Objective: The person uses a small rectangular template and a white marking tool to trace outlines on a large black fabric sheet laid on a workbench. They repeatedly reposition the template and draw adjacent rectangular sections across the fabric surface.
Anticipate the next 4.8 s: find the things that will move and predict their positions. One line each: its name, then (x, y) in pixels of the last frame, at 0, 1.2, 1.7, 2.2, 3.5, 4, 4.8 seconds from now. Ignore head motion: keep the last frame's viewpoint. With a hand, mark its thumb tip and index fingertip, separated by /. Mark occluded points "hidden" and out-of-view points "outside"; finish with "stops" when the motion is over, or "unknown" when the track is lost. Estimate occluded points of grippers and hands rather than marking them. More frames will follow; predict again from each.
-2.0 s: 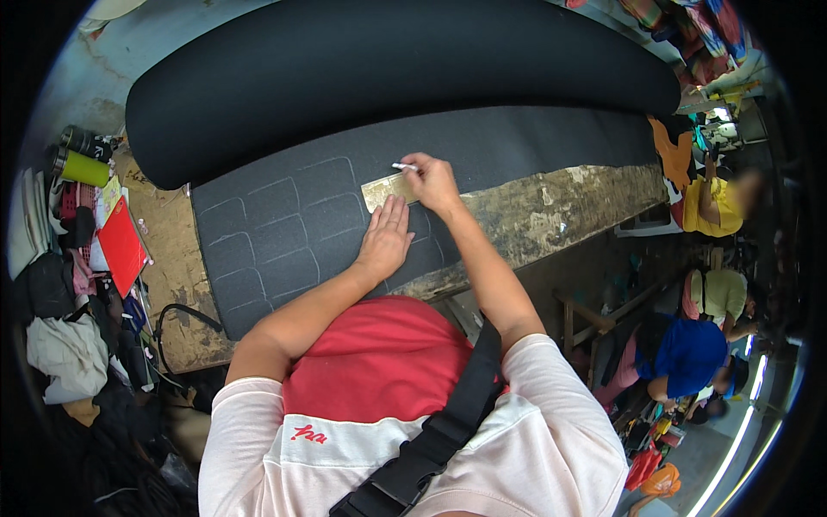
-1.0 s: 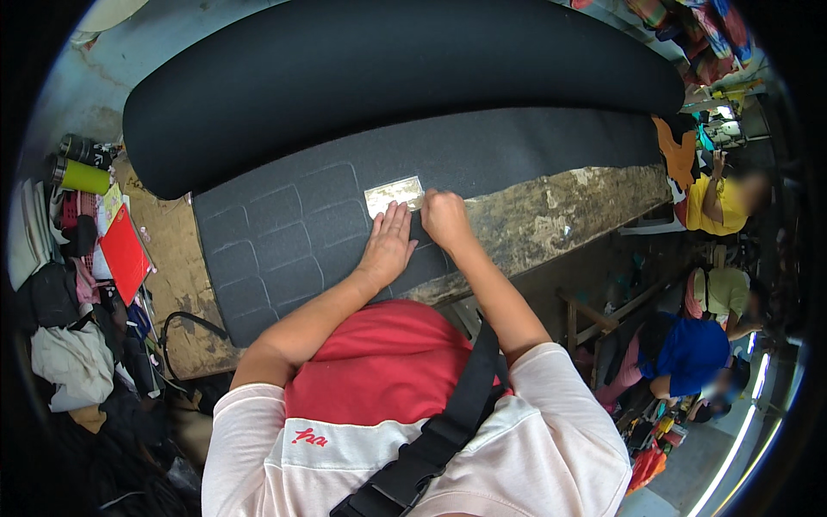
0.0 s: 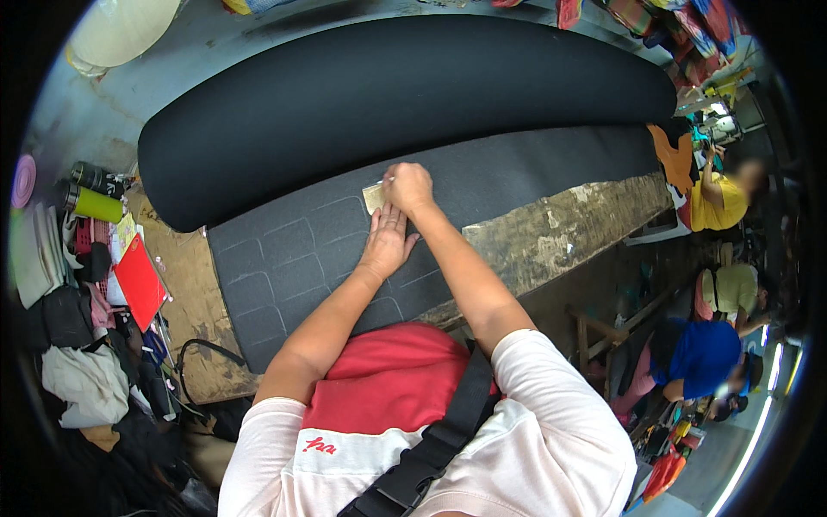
small tan rectangular template: (384, 195) (451, 208) (446, 209) (447, 211) (454, 209) (433, 182) (431, 181)
white marking chalk: (388, 180) (470, 186) (461, 188) (457, 187) (444, 233) (489, 173) (456, 166)
left hand: (413, 237)/(402, 210) (478, 247)/(470, 237) (478, 249)/(462, 218) (479, 250)/(462, 220) (445, 186)/(433, 184) (458, 211)/(441, 187) (455, 213)/(440, 187)
right hand: (391, 176)/(392, 173) (469, 204)/(466, 185) (462, 200)/(454, 187) (460, 200)/(451, 187) (455, 233)/(453, 231) (489, 174)/(488, 171) (459, 170)/(456, 170)

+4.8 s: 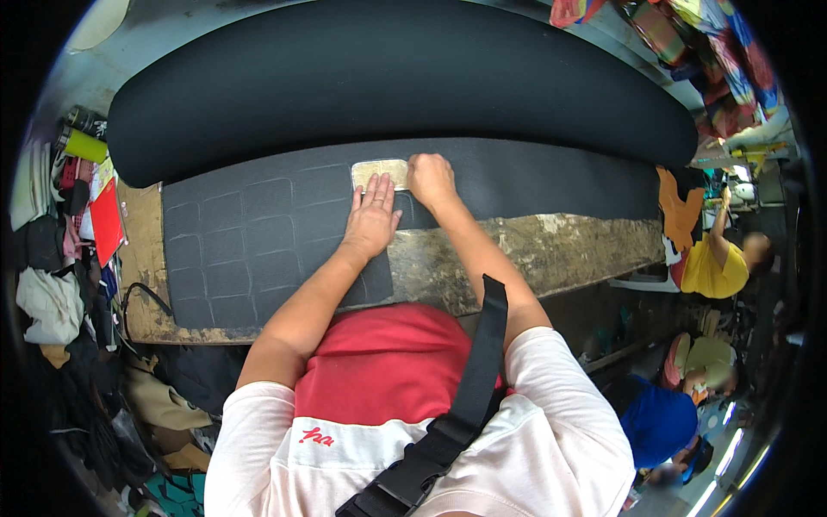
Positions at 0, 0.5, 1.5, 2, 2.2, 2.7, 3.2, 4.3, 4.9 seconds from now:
small tan rectangular template: (380, 174) (404, 171) (421, 205) (432, 207) (424, 173) (413, 174) (427, 175) (479, 202) (473, 202)
white marking chalk: (411, 163) (447, 188) (416, 191) (458, 216) (465, 195) (414, 161) (452, 171) (497, 182) (485, 189)
left hand: (398, 213)/(389, 183) (396, 170)/(393, 172) (432, 226)/(437, 216) (430, 224)/(438, 214) (424, 195)/(430, 184) (424, 196)/(432, 185) (427, 192)/(434, 179) (475, 225)/(489, 211) (470, 225)/(482, 214)
right hand: (412, 168)/(411, 167) (434, 192)/(440, 182) (423, 189)/(418, 186) (459, 222)/(458, 221) (470, 198)/(467, 196) (416, 160)/(415, 156) (453, 185)/(454, 180) (496, 197)/(496, 184) (489, 189)/(486, 186)

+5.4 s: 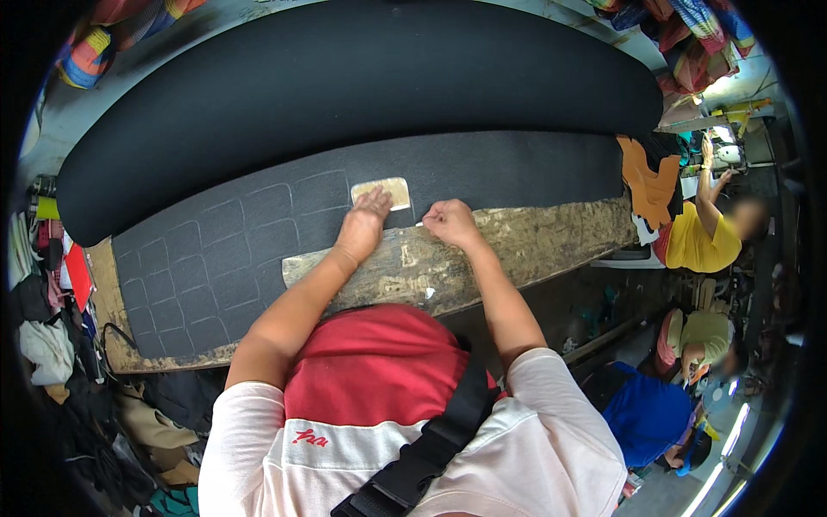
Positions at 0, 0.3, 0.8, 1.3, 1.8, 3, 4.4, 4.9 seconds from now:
small tan rectangular template: (381, 195) (376, 180) (358, 178) (378, 177) (429, 181) (430, 199) (423, 170) (431, 162)
white marking chalk: (424, 222) (422, 217) (360, 166) (410, 188) (456, 170) (458, 181) (450, 151) (476, 164)
left hand: (377, 217)/(389, 202) (373, 202)/(384, 188) (371, 201)/(385, 189) (380, 192)/(386, 177) (429, 214)/(417, 218) (436, 221)/(446, 207) (428, 189)/(438, 176) (429, 156)/(423, 151)
right hand: (425, 221)/(429, 223) (424, 213)/(427, 216) (363, 166)/(361, 161) (414, 186)/(414, 183) (444, 186)/(446, 167) (457, 179)/(457, 178) (448, 152)/(448, 149) (469, 169)/(469, 160)

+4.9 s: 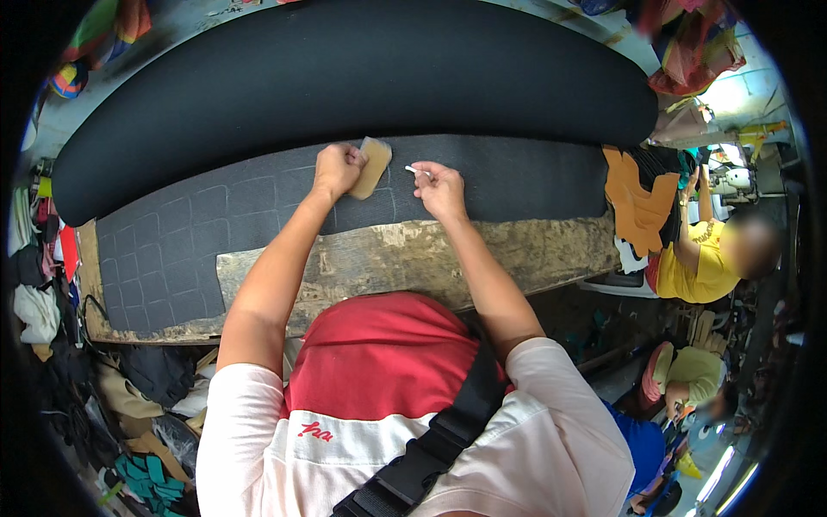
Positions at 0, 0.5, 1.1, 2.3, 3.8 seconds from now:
small tan rectangular template: (370, 167) (421, 198) (403, 204) (405, 167) (468, 193)
white marking chalk: (417, 171) (438, 178) (401, 188) (412, 156) (496, 168)
left hand: (367, 160)/(363, 155) (426, 227)/(434, 211) (418, 229)/(428, 216) (413, 189)/(422, 180) (461, 221)/(447, 224)
right hand: (408, 176)/(410, 166) (438, 195)/(434, 179) (405, 187)/(404, 183) (415, 153)/(414, 150) (485, 192)/(489, 170)

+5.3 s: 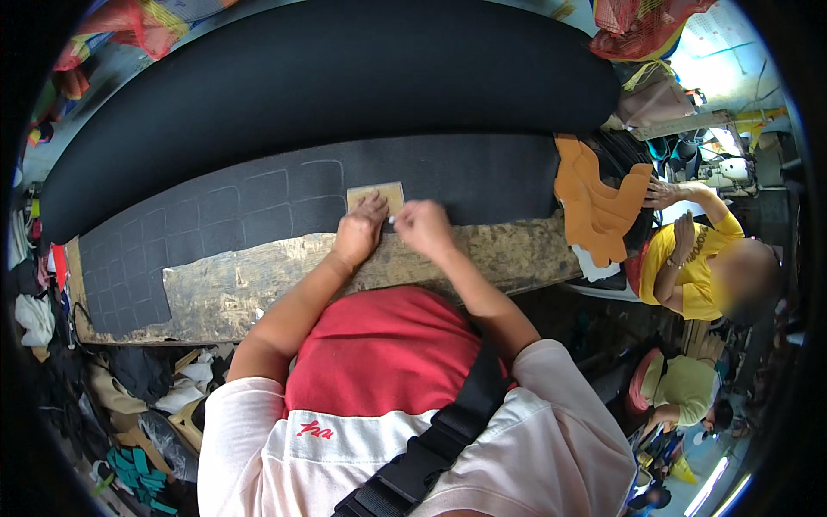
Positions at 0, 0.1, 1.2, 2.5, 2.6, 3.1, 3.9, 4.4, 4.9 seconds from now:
small tan rectangular template: (376, 199) (373, 190) (381, 171) (427, 206) (430, 206) (427, 176) (424, 173) (460, 158) (469, 199)
white marking chalk: (397, 220) (400, 206) (399, 199) (433, 190) (450, 190) (462, 167) (450, 161) (494, 182) (489, 186)
left hand: (377, 219)/(385, 206) (375, 209)/(383, 196) (376, 184)/(375, 158) (422, 229)/(435, 219) (424, 229)/(436, 217) (420, 195)/(433, 187) (417, 192)/(430, 186) (454, 160)/(450, 166) (440, 214)/(436, 206)
right hand: (397, 224)/(399, 222) (401, 208)/(403, 207) (406, 190)/(404, 187) (436, 190)/(434, 189) (451, 194)/(450, 191) (465, 171)/(463, 167) (452, 166)/(452, 167) (480, 186)/(482, 174) (485, 202)/(482, 184)

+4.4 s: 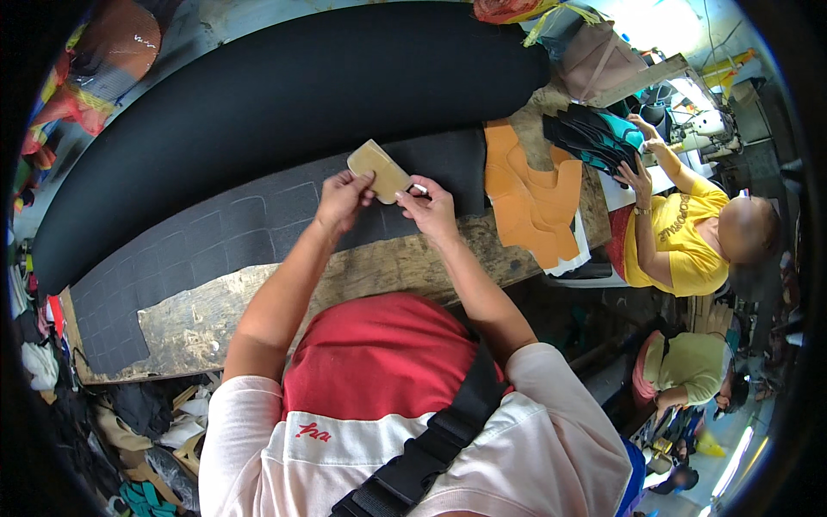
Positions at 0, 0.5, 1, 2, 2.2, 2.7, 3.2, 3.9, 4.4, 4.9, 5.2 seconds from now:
small tan rectangular template: (379, 171) (400, 210) (398, 214) (401, 200) (409, 191) (398, 178) (391, 184) (395, 183) (401, 177) (431, 170) (431, 202)
white marking chalk: (420, 189) (420, 193) (422, 189) (433, 226) (436, 225) (451, 220) (393, 168) (422, 167) (477, 172) (460, 166) (451, 182)
left hand: (371, 174)/(371, 181) (369, 230)/(363, 223) (395, 235)/(403, 223) (398, 221)/(403, 212) (409, 221)/(415, 210) (394, 203)/(394, 177) (410, 224)/(406, 194) (408, 222)/(401, 193) (402, 189)/(390, 165) (422, 199)/(413, 179) (375, 216)/(378, 168)
right hand: (404, 195)/(407, 182) (418, 210)/(412, 193) (417, 194)/(418, 184) (433, 226)/(435, 223) (437, 223)/(439, 219) (449, 218)/(451, 221) (392, 170)/(392, 165) (422, 166)/(426, 166) (471, 174)/(468, 171) (446, 184)/(456, 165) (450, 204)/(448, 184)

